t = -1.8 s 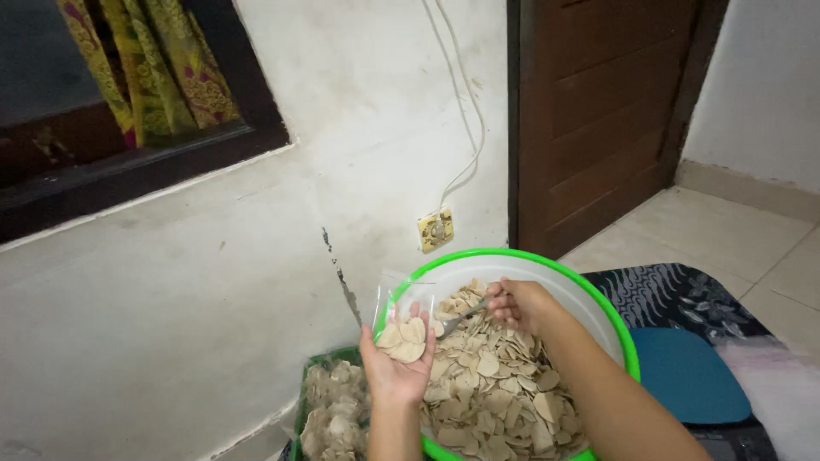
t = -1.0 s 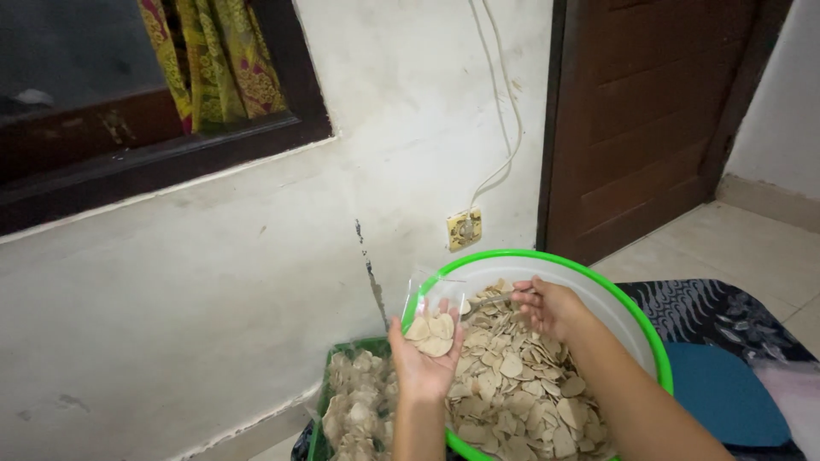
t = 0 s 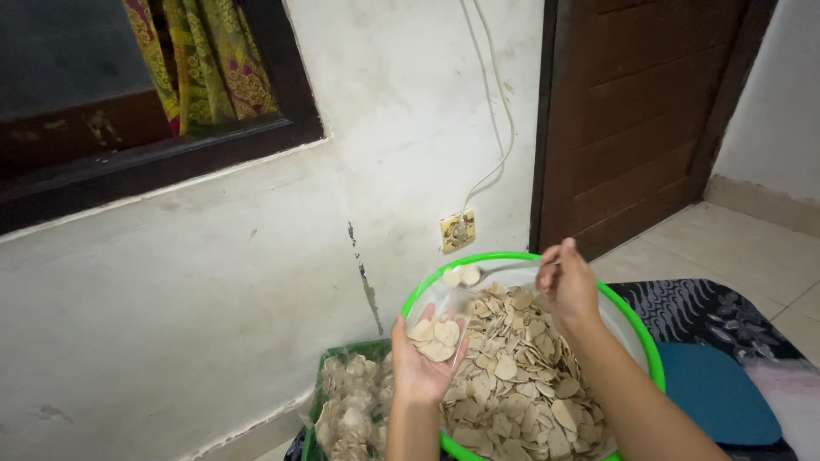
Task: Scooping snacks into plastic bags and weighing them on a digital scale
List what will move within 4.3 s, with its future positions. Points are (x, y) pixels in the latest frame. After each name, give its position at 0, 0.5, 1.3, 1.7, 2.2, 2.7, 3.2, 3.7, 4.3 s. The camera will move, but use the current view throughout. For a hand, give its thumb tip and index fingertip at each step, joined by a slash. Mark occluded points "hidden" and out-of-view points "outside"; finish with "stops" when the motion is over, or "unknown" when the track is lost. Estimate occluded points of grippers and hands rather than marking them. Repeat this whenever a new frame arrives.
metal spoon: (501, 269) (522, 268) (501, 299) (509, 308) (504, 309) (498, 308) (513, 291) (519, 274) (521, 265)
right hand: (571, 240)/(546, 259) (584, 242)/(557, 260) (529, 257)/(520, 274) (527, 277)/(516, 299) (525, 276)/(513, 297) (530, 270)/(515, 290) (555, 259)/(537, 276) (588, 251)/(565, 264) (600, 244)/(572, 256)

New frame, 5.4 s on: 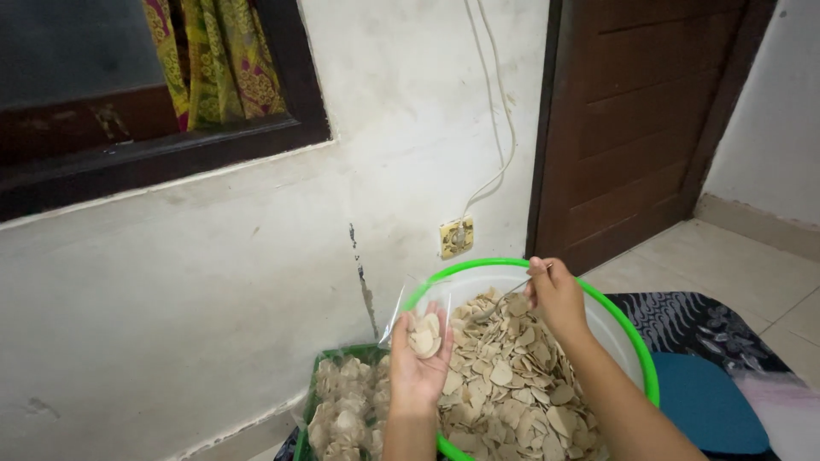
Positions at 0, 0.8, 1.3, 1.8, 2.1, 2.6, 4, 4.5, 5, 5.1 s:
metal spoon: (507, 295) (496, 304) (504, 307) (502, 304) (502, 296) (509, 273) (494, 313) (497, 312) (497, 312) (499, 305)
left hand: (404, 316)/(415, 307) (410, 312)/(415, 307) (413, 314)/(416, 304) (414, 316)/(417, 307) (413, 318)/(420, 311) (397, 323)/(425, 310) (421, 313)/(422, 308) (420, 316)/(423, 310) (413, 317)/(418, 310) (413, 317)/(417, 311)
right hand: (534, 259)/(529, 277) (522, 279)/(520, 289) (537, 285)/(525, 293) (539, 298)/(523, 295) (552, 280)/(534, 284) (575, 258)/(552, 263) (523, 280)/(510, 298) (540, 281)/(523, 294) (542, 284)/(524, 293) (544, 281)/(529, 288)

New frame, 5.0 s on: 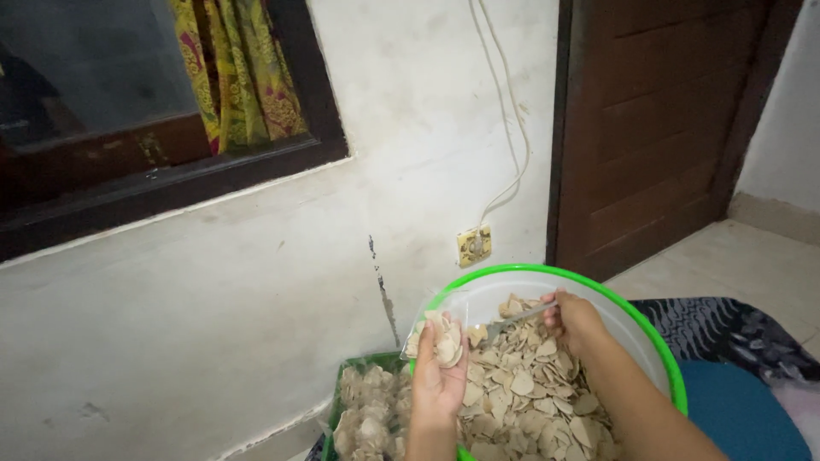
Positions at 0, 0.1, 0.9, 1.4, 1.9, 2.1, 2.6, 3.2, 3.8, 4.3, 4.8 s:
metal spoon: (516, 319) (518, 311) (528, 272) (506, 285) (518, 300) (514, 307) (508, 320) (511, 314) (524, 292) (504, 289) (518, 284)
left hand: (430, 325)/(434, 318) (429, 325)/(434, 319) (419, 326)/(444, 315) (423, 323)/(449, 316) (415, 325)/(440, 310) (422, 321)/(447, 313) (420, 322)/(440, 317) (420, 323)/(440, 317) (422, 321)/(439, 317) (417, 323)/(442, 319) (401, 319)/(430, 296)
right hand: (561, 289)/(543, 299) (563, 286)/(548, 294) (592, 252)/(572, 262) (555, 256)/(540, 270) (550, 265)/(536, 278) (533, 278)/(521, 291) (533, 291)/(519, 306) (550, 287)/(532, 299) (581, 266)/(566, 278) (569, 254)/(549, 270) (567, 257)/(545, 259)

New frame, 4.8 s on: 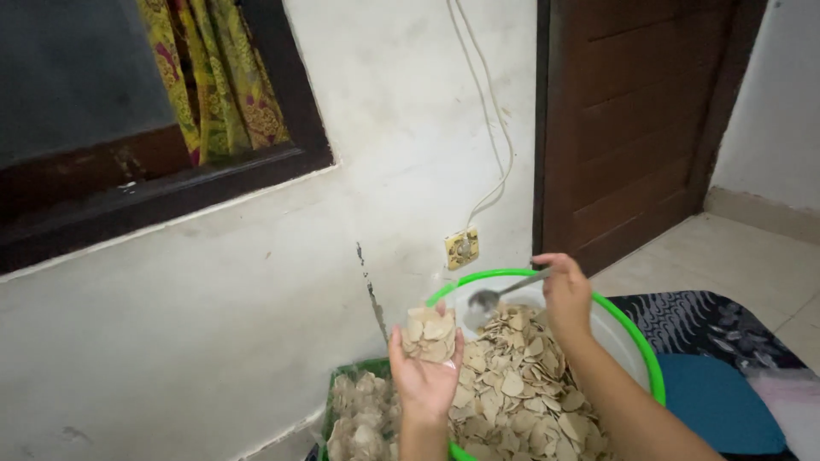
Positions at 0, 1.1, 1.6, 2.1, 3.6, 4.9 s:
clear plastic bag of snack chips: (430, 327) (736, 396) (703, 348) (706, 415) (704, 413) (708, 378)
left hand: (395, 329)/(423, 305) (482, 370)/(463, 351) (472, 390)/(453, 360) (481, 394)/(461, 388) (481, 391)/(464, 388) (547, 366)/(544, 345)
right hand: (557, 260)/(536, 262) (704, 346)/(728, 359) (713, 331)/(731, 337) (743, 428)/(739, 428) (803, 445)/(777, 438) (726, 375)/(736, 381)

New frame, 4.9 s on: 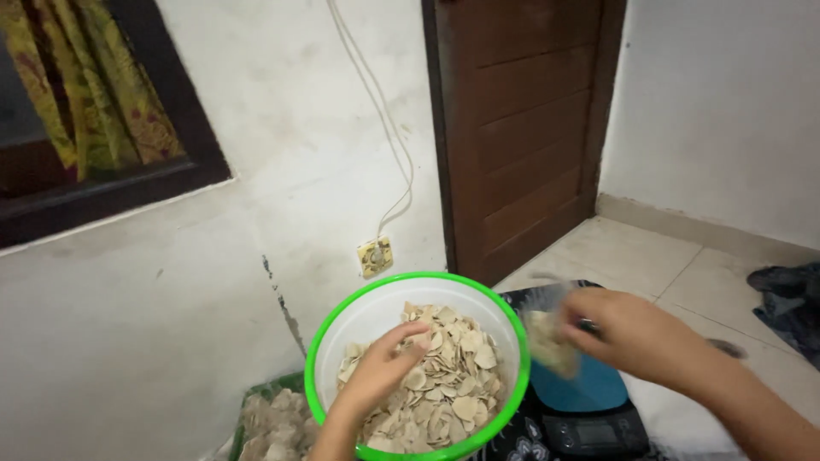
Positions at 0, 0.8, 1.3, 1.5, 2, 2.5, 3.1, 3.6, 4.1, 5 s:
metal spoon: hidden hidden (445, 387) (446, 390) (446, 392) (446, 393) (443, 395) hidden hidden outside
clear plastic bag of snack chips: (551, 337) (266, 360) (170, 458) outside outside outside outside outside hidden hidden
left hand: (429, 341)/(433, 326) (284, 371)/(244, 330) (175, 457)/(161, 458) outside outside outside outside outside outside/(209, 459) (426, 315)/(427, 313)
right hand: (564, 334)/(572, 338) (425, 350)/(415, 355) (423, 371)/(417, 376) (422, 369)/(422, 387) (423, 376)/(420, 385) (423, 382)/(419, 387) (420, 383)/(419, 392) (419, 376)/(423, 393) (535, 334)/(513, 329) (657, 409)/(658, 408)

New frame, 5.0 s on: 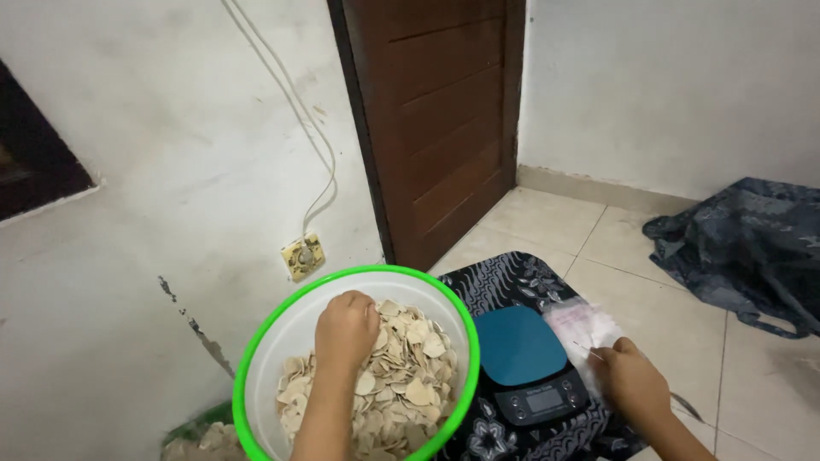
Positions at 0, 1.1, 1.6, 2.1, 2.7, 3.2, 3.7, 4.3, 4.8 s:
metal spoon: (679, 402) (388, 275) (381, 262) (371, 277) (375, 279) (356, 276) (347, 285) (336, 278) (336, 298)
empty clear plastic bag: (588, 338) (308, 305) (329, 321) (335, 328) (345, 305) (310, 295) (331, 307) (314, 303) (321, 310)
left hand: (370, 308)/(370, 306) (290, 321)/(288, 301) (313, 327)/(315, 308) (325, 332)/(327, 313) (317, 313)/(318, 305) (228, 312)/(301, 295) (275, 302)/(316, 298) (265, 297)/(315, 298) (259, 294)/(308, 293)
right hand: (592, 358)/(592, 356) (401, 228)/(383, 256) (385, 235)/(380, 250) (372, 241)/(367, 258) (388, 241)/(369, 265) (386, 243)/(362, 257) (376, 250)/(361, 263) (368, 251)/(351, 262) (361, 255)/(349, 273)

